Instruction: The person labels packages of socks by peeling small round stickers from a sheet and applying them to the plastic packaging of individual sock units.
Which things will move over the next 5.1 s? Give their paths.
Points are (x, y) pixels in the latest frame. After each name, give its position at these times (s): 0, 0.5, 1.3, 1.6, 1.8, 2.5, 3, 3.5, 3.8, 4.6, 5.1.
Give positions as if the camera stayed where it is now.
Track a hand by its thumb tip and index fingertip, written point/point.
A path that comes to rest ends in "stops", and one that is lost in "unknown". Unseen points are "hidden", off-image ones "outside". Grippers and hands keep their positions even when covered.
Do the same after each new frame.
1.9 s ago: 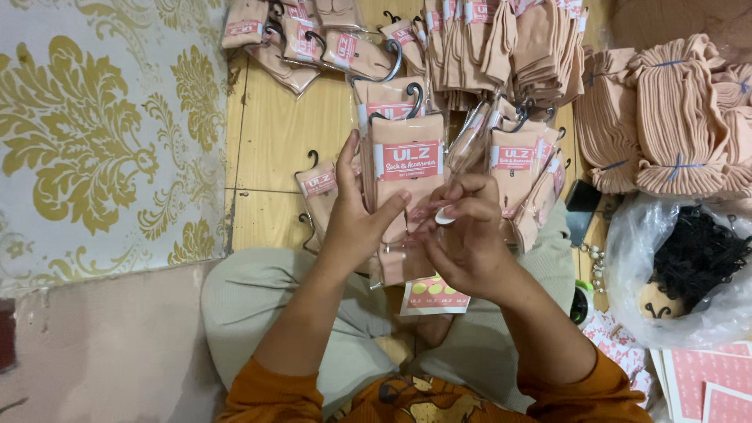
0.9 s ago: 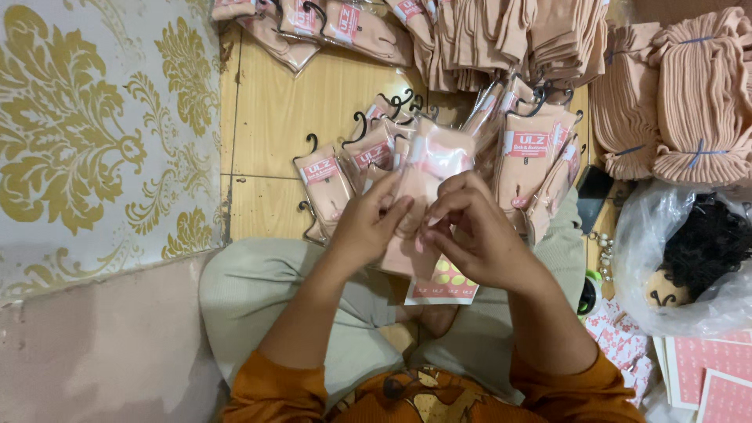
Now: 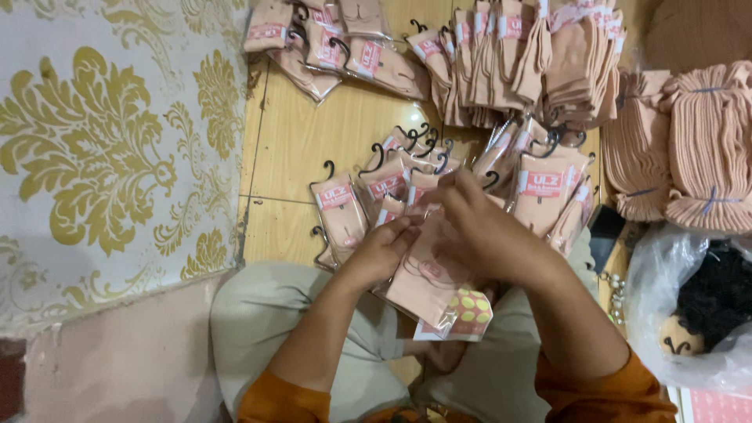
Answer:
mostly used sticker sheet with yellow circles: (461, 315) (461, 315) (461, 315) (461, 315) (461, 315) (461, 315) (461, 315) (449, 310) (496, 311) (557, 419) (564, 418)
packaged beige socks: (432, 264) (399, 240) hidden hidden hidden hidden hidden hidden hidden hidden hidden
packaged beige socks: (388, 67) (383, 60) (385, 208) (380, 215) (388, 213) (404, 231) stops
packaged beige socks: hidden hidden (319, 165) (319, 165) (319, 165) (361, 171) (446, 206) (348, 210) stops
left hand: (413, 235)/(424, 214) (368, 184)/(352, 158) (383, 211)/(375, 206) (355, 184)/(354, 163) (364, 191)/(355, 162) (353, 182)/(350, 176) (416, 227)/(418, 196) (433, 317)/(407, 279) (460, 360)/(439, 286) outside outside/(524, 417)
right hand: (430, 237)/(426, 196) (369, 76)/(347, 56) (409, 218)/(450, 122) (429, 256)/(414, 194) (427, 241)/(411, 205) (448, 245)/(455, 234) (443, 250)/(451, 235) (482, 309)/(493, 292) (529, 328)/(532, 318) outside outside

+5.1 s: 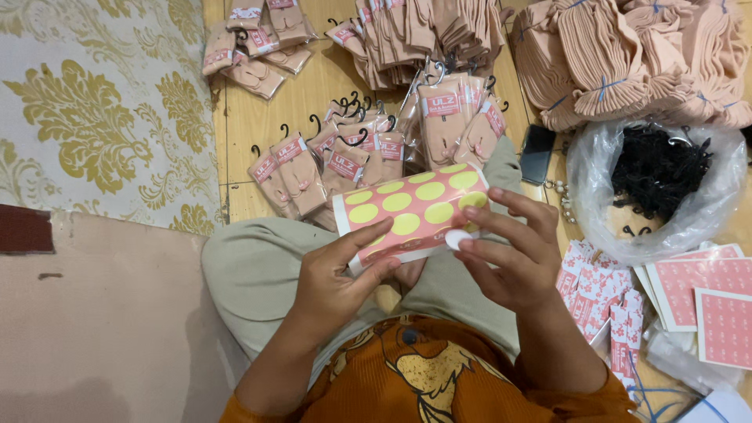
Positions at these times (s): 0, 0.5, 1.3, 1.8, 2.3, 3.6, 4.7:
mostly used sticker sheet with yellow circles: (411, 215) (435, 220) (393, 253) stops
packaged beige socks: (261, 39) (261, 39) (261, 39) (261, 39) (252, 4) (267, 130) (326, 158)
packaged beige socks: (288, 20) (288, 20) (288, 20) (288, 20) outside (278, 108) (307, 189)
left hand: (393, 262)/(383, 221) (402, 259)/(411, 223) (299, 131)/(294, 119) (287, 21)/(256, 69) (285, 10)/(262, 3) (296, 159)/(275, 138) (323, 170)/(288, 114)
right hand: (457, 245)/(460, 251) (449, 272)/(472, 339) (440, 192)/(460, 153) (527, 210)/(511, 225) (491, 192)/(482, 179) (351, 135)/(350, 118) (362, 175)/(385, 129)

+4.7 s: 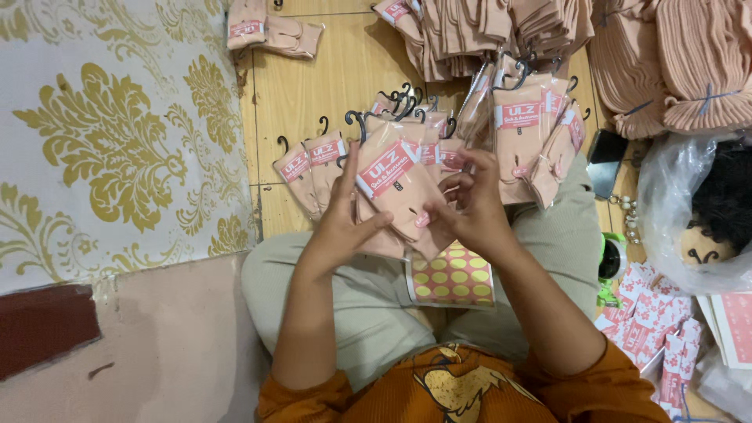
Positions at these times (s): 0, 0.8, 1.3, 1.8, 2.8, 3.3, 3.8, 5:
mostly used sticker sheet with yellow circles: (451, 277) (451, 277) (451, 277) (451, 277) (431, 276) outside outside hidden
full pink sticker sheet: hidden hidden hidden hidden outside outside outside (618, 346)
packaged beige socks: (378, 229) (406, 176) hidden hidden hidden hidden hidden hidden
packaged beige socks: (291, 38) (291, 38) (300, 34) (342, 161) (450, 194) stops
left hand: (398, 207)/(355, 133) (387, 200)/(360, 164) (388, 186)/(383, 185) (329, 179)/(355, 160) (413, 219)/(404, 189) (389, 222)/(391, 194) (390, 232)/(387, 201) (540, 274)/(530, 227)
right hand: (430, 202)/(463, 153) (413, 210)/(421, 174) (311, 61)/(291, 34) (368, 191)/(345, 167) (453, 293)/(465, 253) outside (704, 356)/(730, 361) (542, 394)/(542, 380)

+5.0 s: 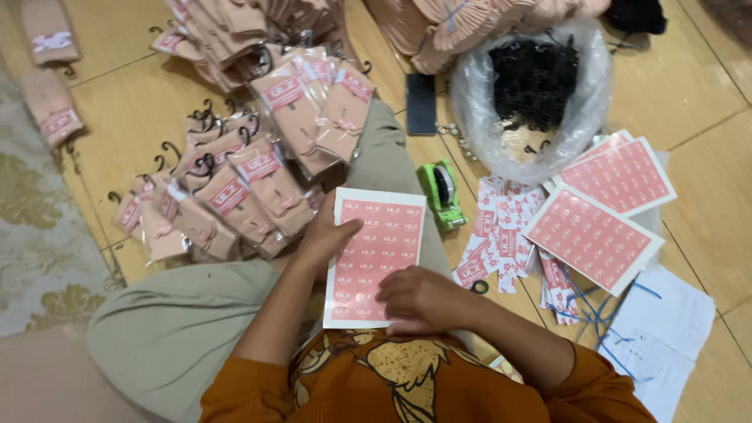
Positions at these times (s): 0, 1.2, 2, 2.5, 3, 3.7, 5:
full pink sticker sheet: (374, 258) (294, 306) (320, 275) (554, 205) hidden hidden (545, 227)
packaged beige socks: (49, 29) (49, 29) (49, 29) (49, 29) (49, 29) (91, 34) (115, 201)
left hand: (363, 224)/(346, 187) (263, 264)/(278, 266) (263, 243)/(271, 257) (227, 220)/(224, 217) (97, 156)/(86, 154) (111, 125)/(89, 127) (72, 236)/(62, 207)
right hand: (385, 328)/(390, 316) (303, 252)/(300, 261) (295, 294)/(283, 304) (554, 201)/(588, 168) (371, 57)/(367, 18) (103, 43)/(65, 31) (167, 234)/(121, 181)

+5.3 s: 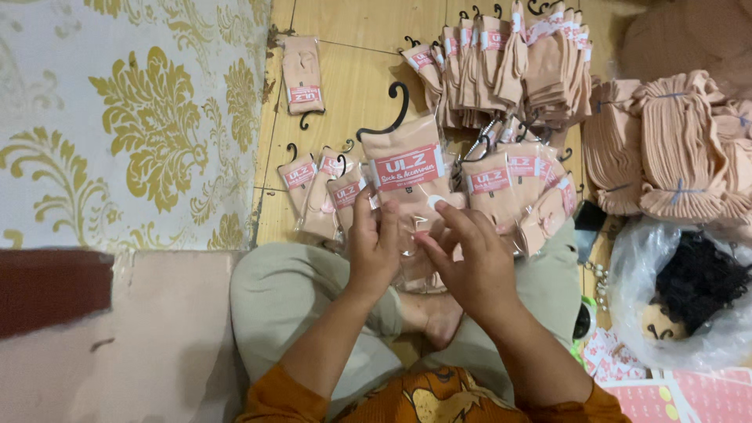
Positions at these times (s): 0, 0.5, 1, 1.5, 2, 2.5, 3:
packaged beige socks: (411, 200) (412, 178) (412, 178) (412, 178) (412, 178) (408, 167) (414, 163)
packaged beige socks: (302, 74) (304, 79) (451, 170) (470, 275) (482, 293) (485, 229) (485, 229)
packaged beige socks: (545, 215) (545, 215) (545, 215) (545, 215) (545, 215) (534, 205) (434, 203)
packaged beige socks: (493, 194) (493, 194) (493, 194) (493, 194) (493, 194) (493, 194) (489, 214)
left hand: (398, 204)/(384, 181) (303, 103)/(276, 89) (434, 195)/(390, 153) (431, 264)/(432, 241) (446, 281)/(453, 257) (423, 211)/(386, 179) (435, 196)/(418, 196)
right hand: (424, 236)/(444, 203) (447, 211)/(453, 191) (458, 192)/(515, 152) (465, 307)/(461, 287) (465, 317)/(472, 292) (528, 200)/(571, 202) (486, 224)/(501, 214)

